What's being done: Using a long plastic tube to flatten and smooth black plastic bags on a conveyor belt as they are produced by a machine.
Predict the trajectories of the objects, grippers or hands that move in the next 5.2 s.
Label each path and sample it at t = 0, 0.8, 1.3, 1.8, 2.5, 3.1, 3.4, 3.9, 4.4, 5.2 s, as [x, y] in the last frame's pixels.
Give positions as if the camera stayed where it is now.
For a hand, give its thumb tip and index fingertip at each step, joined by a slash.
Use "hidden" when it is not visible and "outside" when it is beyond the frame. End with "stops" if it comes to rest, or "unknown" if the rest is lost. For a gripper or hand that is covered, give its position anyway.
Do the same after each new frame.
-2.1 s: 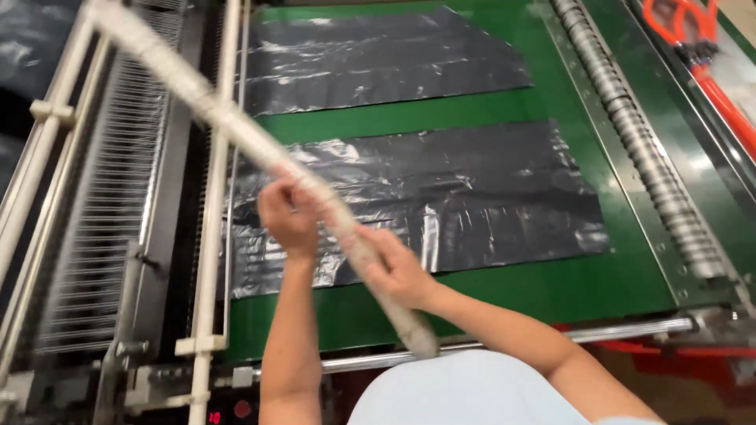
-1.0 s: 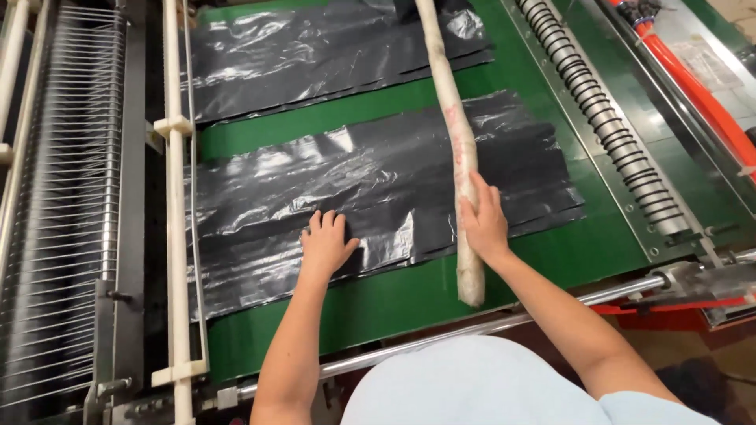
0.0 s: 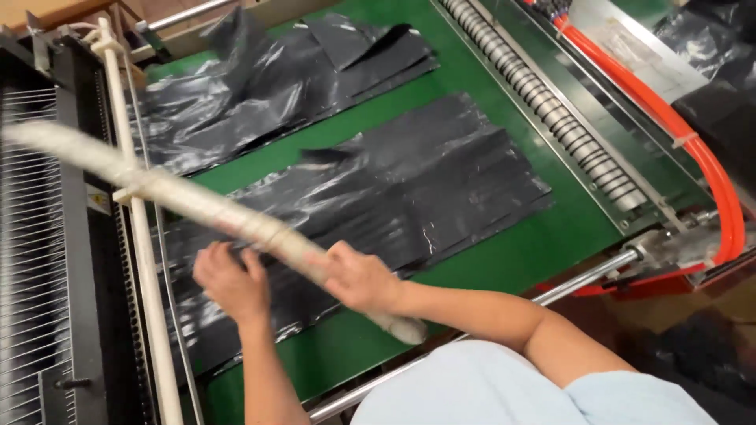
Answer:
long white plastic-wrapped tube: [224, 216] [399, 108] [179, 258] [312, 181] [427, 127] [243, 198] [238, 200] [432, 112] [343, 134] [322, 174]
left hand: [248, 251]/[228, 246] [342, 264]/[322, 243] [205, 291]/[183, 267] [284, 251]/[262, 240] [373, 279]/[371, 274] [244, 258]/[236, 254] [266, 254]/[255, 247] [330, 288]/[313, 263] [292, 249]/[263, 232] [295, 257]/[269, 247]
right hand: [325, 283]/[312, 261] [417, 177]/[419, 151] [306, 326]/[282, 297] [365, 239]/[373, 225] [447, 196]/[448, 167] [343, 292]/[331, 266] [328, 284]/[312, 258] [446, 191]/[446, 165] [385, 231]/[385, 206] [365, 233]/[372, 218]

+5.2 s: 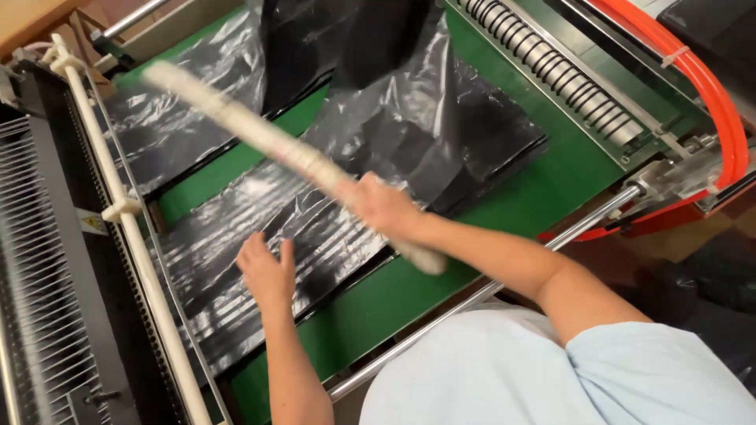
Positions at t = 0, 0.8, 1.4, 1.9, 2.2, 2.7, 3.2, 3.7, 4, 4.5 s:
long white plastic-wrapped tube: [295, 156] [348, 102] [181, 250] [406, 83] [391, 84] [236, 174] [166, 246] [417, 51] [370, 89] [196, 286]
left hand: [288, 243]/[261, 238] [305, 241]/[282, 227] [214, 289]/[183, 264] [334, 253]/[309, 232] [344, 250]/[326, 241] [240, 257]/[207, 237] [203, 277]/[176, 267] [352, 254]/[329, 234] [350, 250]/[329, 230] [159, 312]/[147, 302]
right hand: [350, 209]/[355, 192] [393, 191]/[386, 156] [310, 296]/[285, 274] [430, 150]/[431, 123] [421, 156]/[418, 131] [345, 249]/[341, 231] [309, 286]/[280, 265] [442, 129]/[436, 104] [420, 154]/[414, 134] [307, 315]/[287, 299]

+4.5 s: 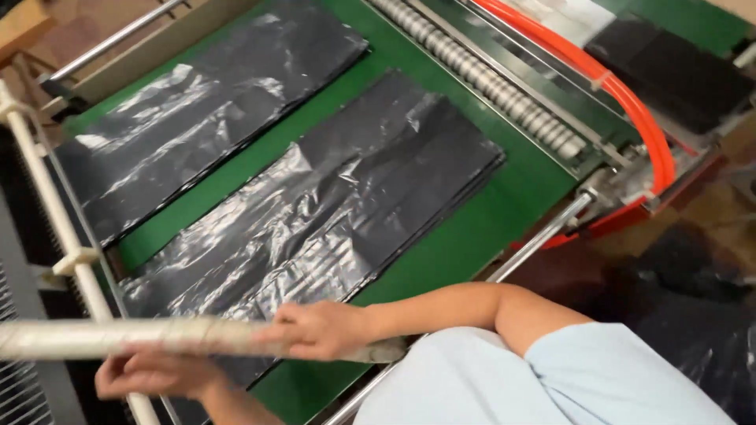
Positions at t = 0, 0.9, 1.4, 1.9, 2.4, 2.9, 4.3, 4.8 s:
long white plastic-wrapped tube: [165, 338] [366, 104] [156, 231] [127, 302] [361, 105] [291, 123] [233, 177] [165, 230]
left hand: [126, 370]/[111, 361] [301, 293]/[286, 288] [183, 315]/[156, 303] [161, 331]/[136, 320] [289, 282]/[267, 271] [260, 277]/[233, 269] [268, 276]/[256, 265] [245, 313]/[199, 285]
right hand: [287, 354]/[264, 339] [391, 179]/[387, 153] [302, 295]/[297, 271] [274, 340]/[238, 323] [395, 166]/[388, 143] [345, 200]/[335, 173] [319, 269]/[312, 226] [320, 298]/[298, 268]

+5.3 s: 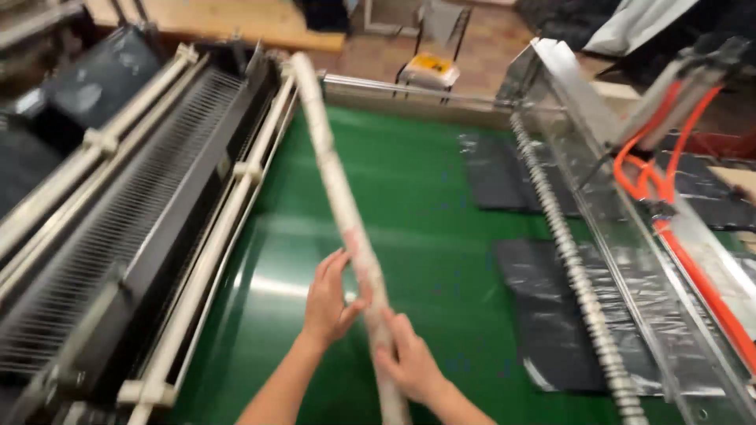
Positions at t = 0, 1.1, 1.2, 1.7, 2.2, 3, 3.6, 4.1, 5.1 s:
long white plastic-wrapped tube: [351, 230] [488, 240] [503, 236] [499, 229] [490, 229] [345, 211] [513, 243] [451, 214] [525, 245]
left hand: [363, 306]/[347, 255] [377, 364]/[388, 331] [377, 355]/[388, 340] [377, 354]/[381, 348] [402, 355]/[402, 360] [318, 267]/[315, 258] [373, 325]/[365, 298] [339, 268]/[335, 253] [377, 322]/[370, 290]
right hand: [381, 352]/[383, 310] [466, 303]/[479, 278] [474, 301]/[489, 277] [480, 303]/[493, 278] [473, 294]/[490, 269] [367, 309]/[379, 294] [500, 311]/[510, 289] [441, 312]/[456, 294] [510, 316]/[516, 286]

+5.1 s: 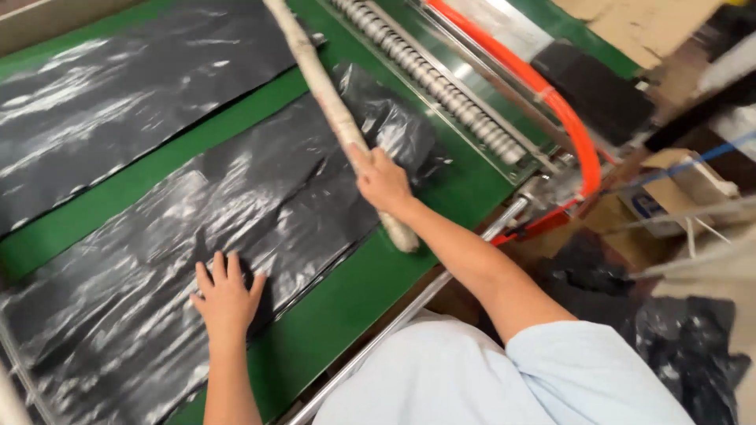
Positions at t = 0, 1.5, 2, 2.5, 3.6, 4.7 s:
long white plastic-wrapped tube: [330, 100] [272, 155] [333, 87] [54, 318] [293, 112] [239, 147]
left hand: [263, 276]/[233, 255] [231, 278]/[199, 265] [268, 284]/[237, 264] [80, 333]/[36, 325] [302, 289]/[283, 263] [204, 275]/[168, 270]
right hand: [363, 173]/[350, 144] [316, 198]/[303, 174] [362, 148]/[355, 122] [232, 341]/[195, 315] [342, 188]/[330, 160] [294, 214]/[285, 188]

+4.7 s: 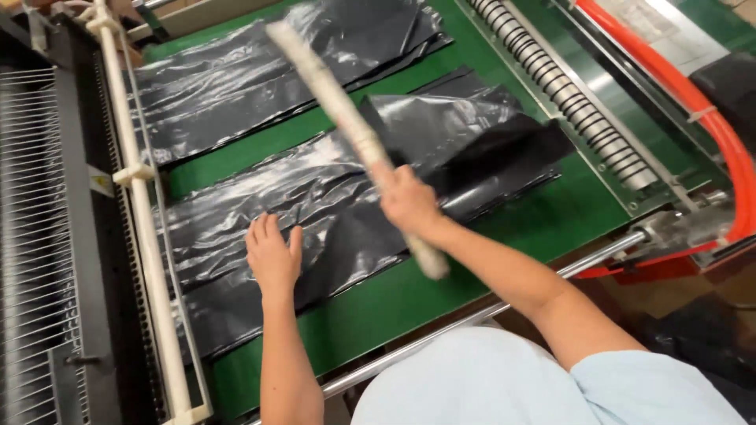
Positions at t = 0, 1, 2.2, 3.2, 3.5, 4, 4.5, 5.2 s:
long white plastic-wrapped tube: [352, 128] [233, 201] [430, 110] [267, 174] [437, 117] [436, 110] [191, 217] [415, 121]
left hand: [299, 230]/[274, 219] [238, 244]/[214, 220] [343, 263]/[324, 236] [260, 225]/[244, 218] [335, 251]/[314, 230] [376, 281]/[367, 243] [229, 266]/[198, 232] [328, 252]/[303, 232]
right hand: [384, 196]/[381, 172] [322, 271]/[311, 243] [442, 180]/[444, 156] [341, 250]/[324, 223] [452, 188]/[455, 167] [457, 180]/[456, 156] [303, 293]/[283, 262] [445, 193]/[446, 164]

